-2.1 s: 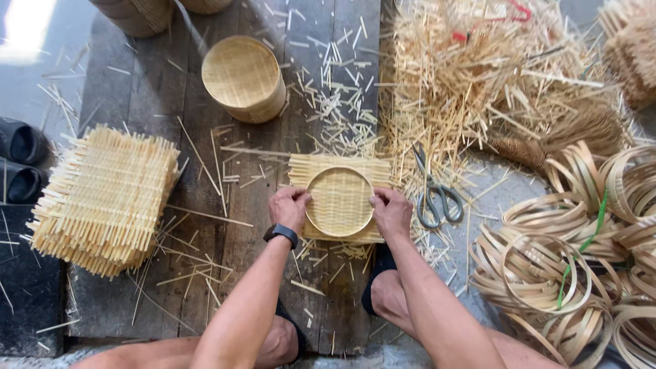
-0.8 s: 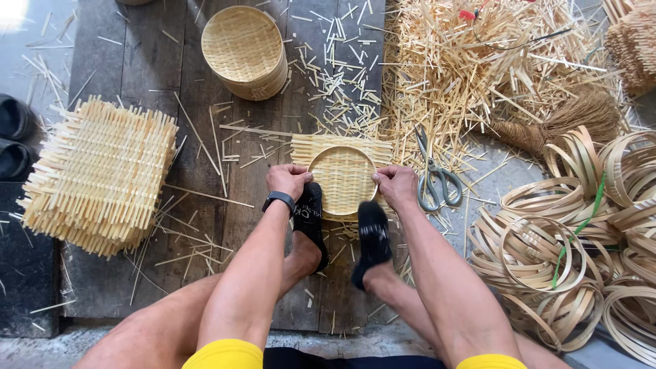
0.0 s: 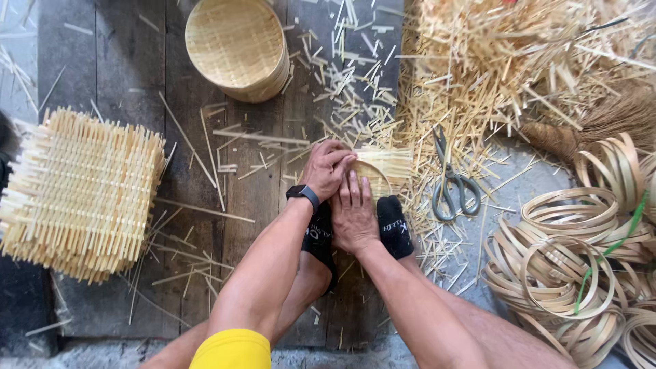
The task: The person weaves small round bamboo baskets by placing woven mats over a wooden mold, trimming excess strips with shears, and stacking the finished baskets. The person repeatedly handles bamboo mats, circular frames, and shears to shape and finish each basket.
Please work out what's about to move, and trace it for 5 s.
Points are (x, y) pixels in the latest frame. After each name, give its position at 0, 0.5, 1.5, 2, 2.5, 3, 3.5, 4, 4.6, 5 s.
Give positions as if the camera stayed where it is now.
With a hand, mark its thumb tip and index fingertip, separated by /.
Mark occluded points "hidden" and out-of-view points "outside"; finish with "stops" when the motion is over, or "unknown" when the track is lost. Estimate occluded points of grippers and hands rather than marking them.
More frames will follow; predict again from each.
round woven bamboo basket with hoop rim: (366, 184) (350, 202) (349, 202) (370, 194) (361, 202) (364, 201) (364, 206) (362, 204) (372, 209) (366, 211)
round wooden mold with block handle: hidden hidden (349, 201) (371, 191) (363, 200) (368, 200) (370, 208) (365, 205) (375, 210) (371, 213)
large metal shears: (449, 178) (449, 178) (447, 172) (452, 203) (402, 224) (411, 205) (410, 199) (409, 193) stops
left hand: (350, 161)/(352, 157) (346, 158)/(345, 158) (334, 231)/(333, 215) (385, 217)/(388, 178) (372, 220)/(361, 178) (374, 223)/(375, 180) (362, 230)/(383, 188) (365, 236)/(378, 190) (367, 236)/(379, 189) (353, 239)/(384, 199)
right hand: (333, 221)/(337, 178) (352, 160)/(348, 164) (450, 207)/(466, 192) (439, 221)/(444, 220) (394, 239)/(405, 250) (422, 223)/(441, 218) (433, 206)/(437, 203) (431, 202)/(437, 203) (424, 207)/(439, 195) (420, 207)/(437, 195)

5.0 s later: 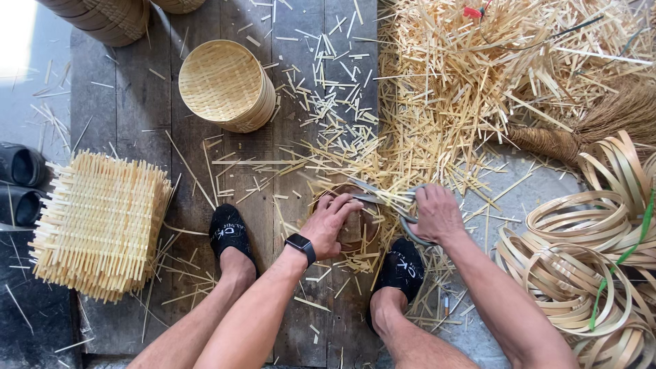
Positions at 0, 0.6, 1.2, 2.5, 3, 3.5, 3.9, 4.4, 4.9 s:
round woven bamboo basket with hoop rim: (345, 218) (343, 219) (341, 222) (346, 226) (338, 213) (343, 218) (354, 235) stops
round wooden mold with block handle: (350, 220) (347, 220) (344, 222) (348, 227) (340, 213) (344, 219) (353, 238) stops
large metal shears: (394, 202) (394, 205) (400, 209) (394, 212) (456, 250) (447, 166) (440, 197) stops
left hand: (335, 246)/(361, 207) (351, 244)/(359, 203) (362, 240)/(361, 209) (355, 253)/(361, 209) (366, 230)/(332, 191) (332, 197)/(305, 180) (356, 198)/(349, 195) (326, 197)/(323, 196) (322, 225)/(320, 226)
right hand: (408, 214)/(424, 201) (408, 218)/(423, 203) (417, 210)/(422, 207) (416, 221)/(423, 215) (457, 264)/(469, 265) (435, 180)/(460, 185) (383, 232)/(384, 228) (381, 238)/(385, 235) (385, 237)/(384, 236)

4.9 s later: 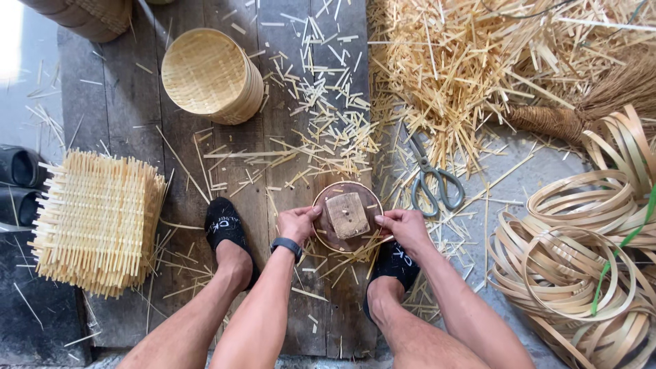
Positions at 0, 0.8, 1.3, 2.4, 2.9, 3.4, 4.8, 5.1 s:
round woven bamboo basket with hoop rim: (347, 217) (334, 204) (346, 203) (335, 210) (335, 210) (337, 206) (199, 64) (194, 63)
round wooden mold with block handle: (347, 216) (353, 214) (394, 211) (450, 217) stops
left hand: (317, 207)/(315, 209) (327, 217)/(326, 204) (302, 192)/(307, 186) (311, 229)/(308, 229) (313, 227)/(308, 230) (338, 230)/(325, 213) (210, 110)/(216, 103) (176, 81)/(150, 67)
right hand: (379, 217)/(379, 216) (376, 211)/(377, 203) (410, 213)/(401, 204) (368, 215)/(375, 205) (368, 215)/(372, 209) (376, 218)/(374, 217) (379, 225)/(378, 222) (377, 226)/(377, 221)

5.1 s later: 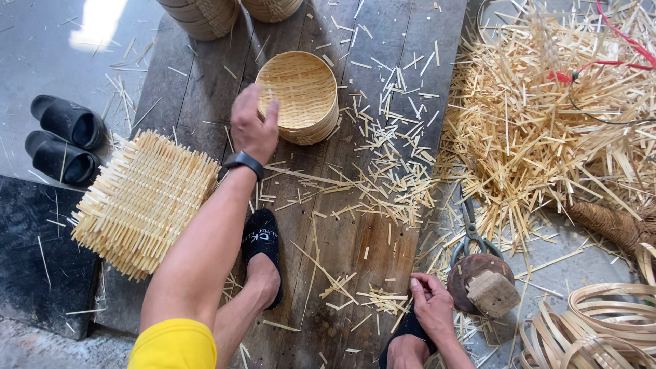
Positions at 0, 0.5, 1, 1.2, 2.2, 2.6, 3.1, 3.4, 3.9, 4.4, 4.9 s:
round wooden mold with block handle: (484, 286) (484, 286) hidden hidden (486, 284) (444, 257) (376, 239) (376, 237) hidden hidden hidden
square woven bamboo mat: (145, 199) (145, 199) (145, 199) (145, 199) (145, 199) (145, 199) (145, 199) (149, 191) (385, 242) (375, 232) (361, 215)
left hand: (277, 101)/(259, 84) (262, 81)/(244, 76) (256, 90)/(255, 84) (254, 91)/(253, 85) (328, 194)/(322, 177) (395, 249)/(397, 243) (294, 218)/(281, 201) (162, 221)/(159, 204) (362, 293)/(388, 272) (340, 234)/(336, 221) (334, 216)/(318, 197)
right hand: (414, 280)/(414, 275) (378, 169)/(383, 136) (321, 97)/(329, 70) (324, 96)/(328, 73) (474, 297)/(528, 269) (494, 272)/(464, 255) (402, 270)/(402, 267) (417, 279)/(412, 277) (419, 261)/(418, 251) (406, 251)/(412, 242) (531, 296)/(550, 289)

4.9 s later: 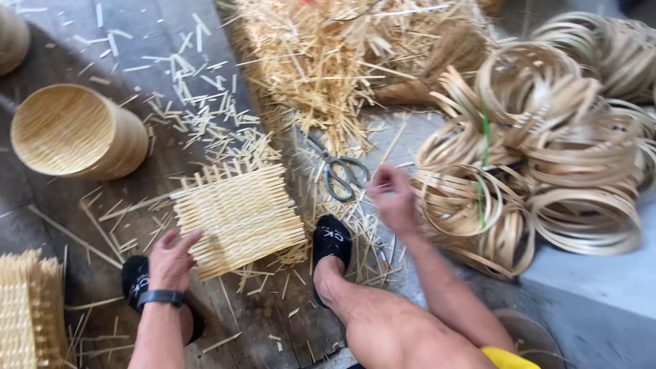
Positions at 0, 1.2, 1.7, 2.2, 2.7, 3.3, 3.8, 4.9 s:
square woven bamboo mat: (239, 217) (223, 220) stops
thin bamboo hoop: hidden (361, 239) (315, 312) (266, 241) (246, 241) (223, 224) (181, 195) (230, 217)
left hand: (199, 236)/(179, 230) (298, 215)/(320, 211) (233, 198)/(254, 262) (186, 206)/(216, 220) (177, 201)/(174, 223) (125, 211)/(166, 214) (143, 231)/(171, 244) (172, 218)/(177, 215)
right hand: (369, 188)/(377, 174) (396, 200)/(390, 187) (261, 273)/(250, 262) (262, 187)/(259, 185) (268, 169)/(297, 198) (264, 189)/(260, 193) (245, 208)/(233, 227) (264, 189)/(265, 181)

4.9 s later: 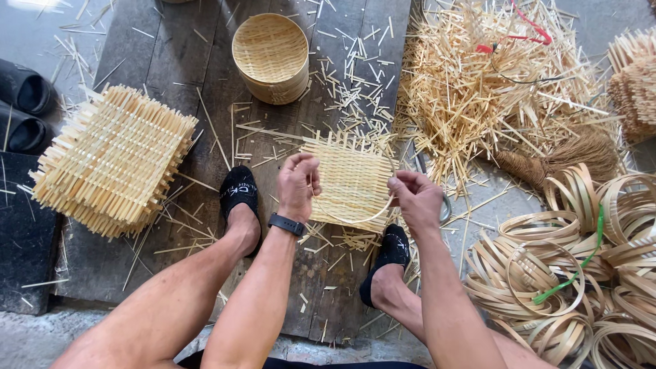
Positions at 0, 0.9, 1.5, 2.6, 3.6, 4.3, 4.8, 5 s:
square woven bamboo mat: (346, 181) (346, 181) (346, 181) (364, 175) (352, 183) stops
thin bamboo hoop: (352, 184) (344, 195) (345, 195) (357, 193) (350, 198) stops
left hand: (314, 159)/(314, 159) (314, 188)/(310, 182) (314, 189)/(310, 182) (352, 162)/(352, 161) (348, 171)/(349, 165) stops
right hand: (391, 178)/(392, 174) (377, 193)/(381, 189) (377, 193)/(380, 190) (332, 222)/(335, 180) (332, 232)/(340, 205) (329, 229)/(341, 185) (330, 218)/(334, 186) (328, 221)/(334, 184)

